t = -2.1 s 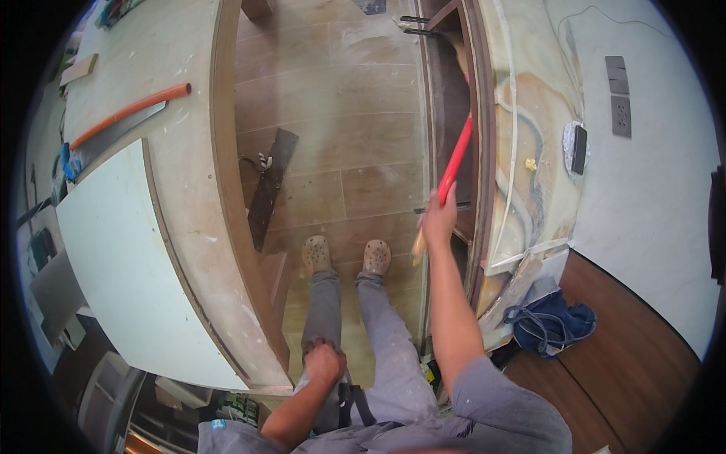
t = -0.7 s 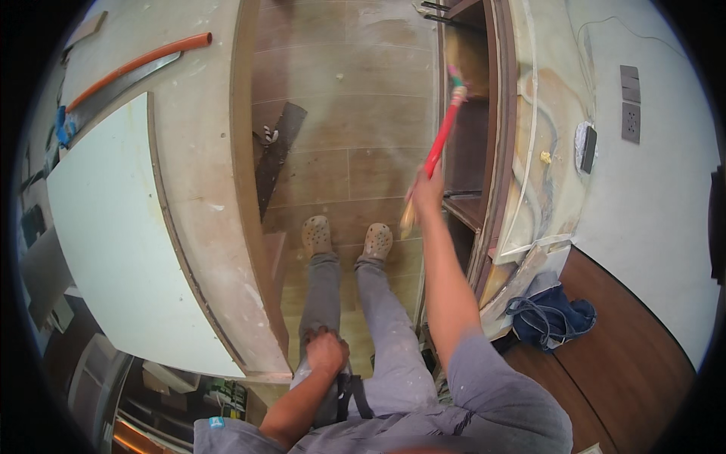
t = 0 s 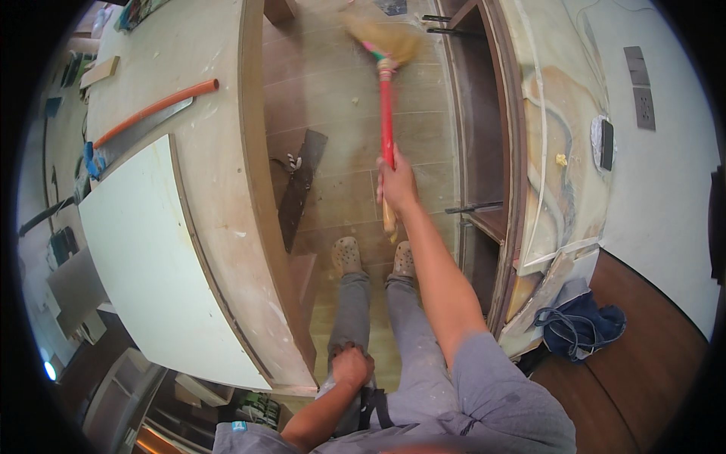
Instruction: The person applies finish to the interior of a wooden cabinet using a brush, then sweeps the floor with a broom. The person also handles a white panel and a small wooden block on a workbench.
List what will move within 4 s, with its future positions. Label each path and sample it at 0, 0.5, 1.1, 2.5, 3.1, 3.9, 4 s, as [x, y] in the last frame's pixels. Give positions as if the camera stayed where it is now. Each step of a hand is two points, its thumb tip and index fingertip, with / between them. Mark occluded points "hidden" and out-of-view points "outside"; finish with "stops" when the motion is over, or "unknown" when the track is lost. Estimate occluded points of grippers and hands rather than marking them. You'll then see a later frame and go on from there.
red-handled straw broom: [387, 111] [369, 106] [369, 169] [437, 244] [378, 269] [435, 265] [431, 265]
right hand: [380, 162]/[394, 143] [369, 146]/[381, 127] [356, 234]/[373, 213] [425, 315]/[438, 295] [411, 373]/[417, 341] [424, 327]/[437, 305] [422, 329]/[434, 307]

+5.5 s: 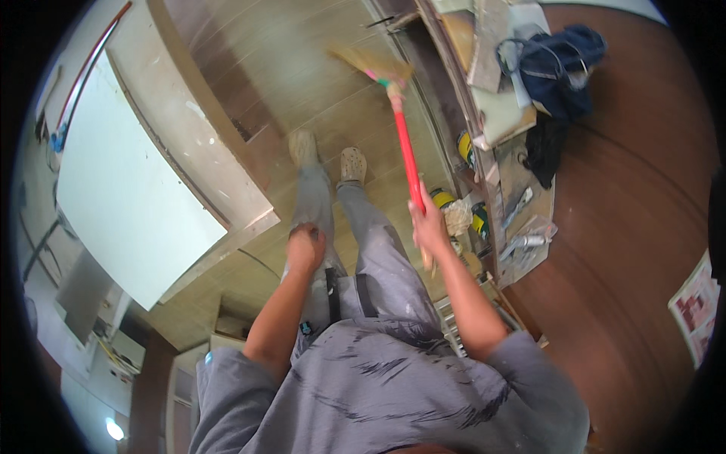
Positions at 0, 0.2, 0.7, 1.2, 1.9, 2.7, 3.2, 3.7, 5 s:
red-handled straw broom: [405, 142] [408, 152] [414, 198] [420, 207] [421, 101] [438, 115] [439, 129] [415, 162] [345, 187]
left hand: [323, 238]/[315, 231] [311, 280]/[298, 253] [295, 293]/[284, 272] [294, 289]/[285, 277] [296, 297]/[288, 289] [301, 293]/[293, 285] [300, 293]/[292, 286] [299, 294]/[291, 287] [337, 228]/[335, 228]
right hand: [410, 202]/[421, 181] [400, 195]/[410, 182] [390, 251]/[407, 236] [398, 272]/[418, 252] [402, 130]/[417, 120] [407, 155]/[429, 143] [412, 176]/[433, 164] [394, 212]/[414, 196] [463, 161]/[481, 158]

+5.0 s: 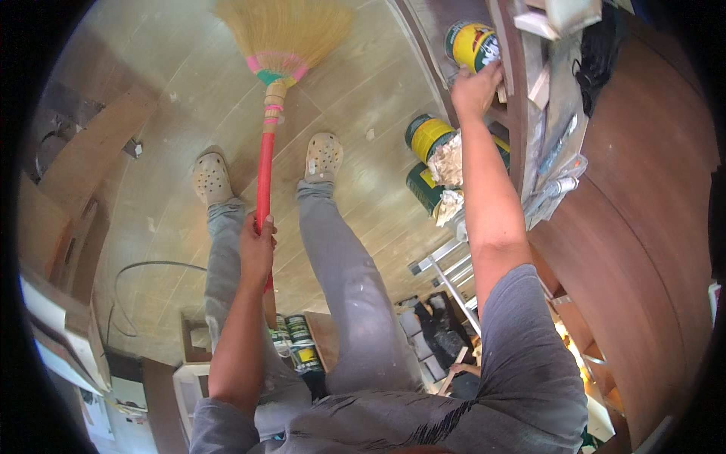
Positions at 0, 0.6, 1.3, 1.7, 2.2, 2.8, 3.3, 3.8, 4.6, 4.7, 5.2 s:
red-handled straw broom: [269, 142] [270, 117] [253, 116] [248, 119] [373, 103] [466, 98] [468, 118] [480, 102] [425, 183] [465, 156] [418, 180]
open yellow and green paint can with stick: [473, 47] [423, 52] [388, 201] [403, 191] [407, 196] stops
left hand: [269, 214]/[268, 213] [266, 200]/[263, 195] [257, 197]/[255, 194] [257, 207]/[258, 207] [329, 253]/[315, 224] [236, 339]/[218, 322] [229, 329]/[216, 317] [233, 323]/[219, 312] stops
right hand: [468, 69]/[497, 64] [437, 92]/[446, 83] [387, 224]/[394, 223] [386, 209]/[398, 207] [354, 253]/[368, 224] [437, 147]/[459, 132] [422, 182]/[446, 161] [412, 144]/[438, 128] [369, 282]/[392, 246] [391, 250]/[419, 217] [354, 283]/[382, 248]

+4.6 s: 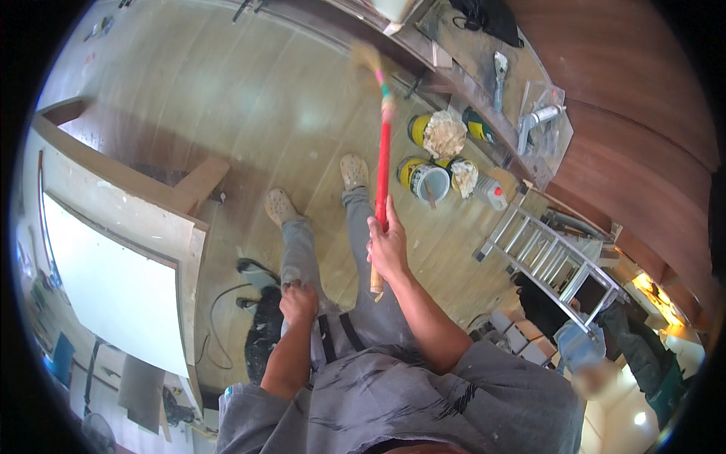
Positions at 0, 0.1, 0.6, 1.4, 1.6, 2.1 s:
red-handled straw broom: [385, 145] [400, 120] [379, 145] [400, 104] [389, 122] [395, 99]
right hand: [371, 213]/[387, 193] [378, 189]/[397, 170] [362, 216]/[380, 196] [374, 150]/[395, 136] [368, 163]/[384, 150] [370, 137]/[389, 127]

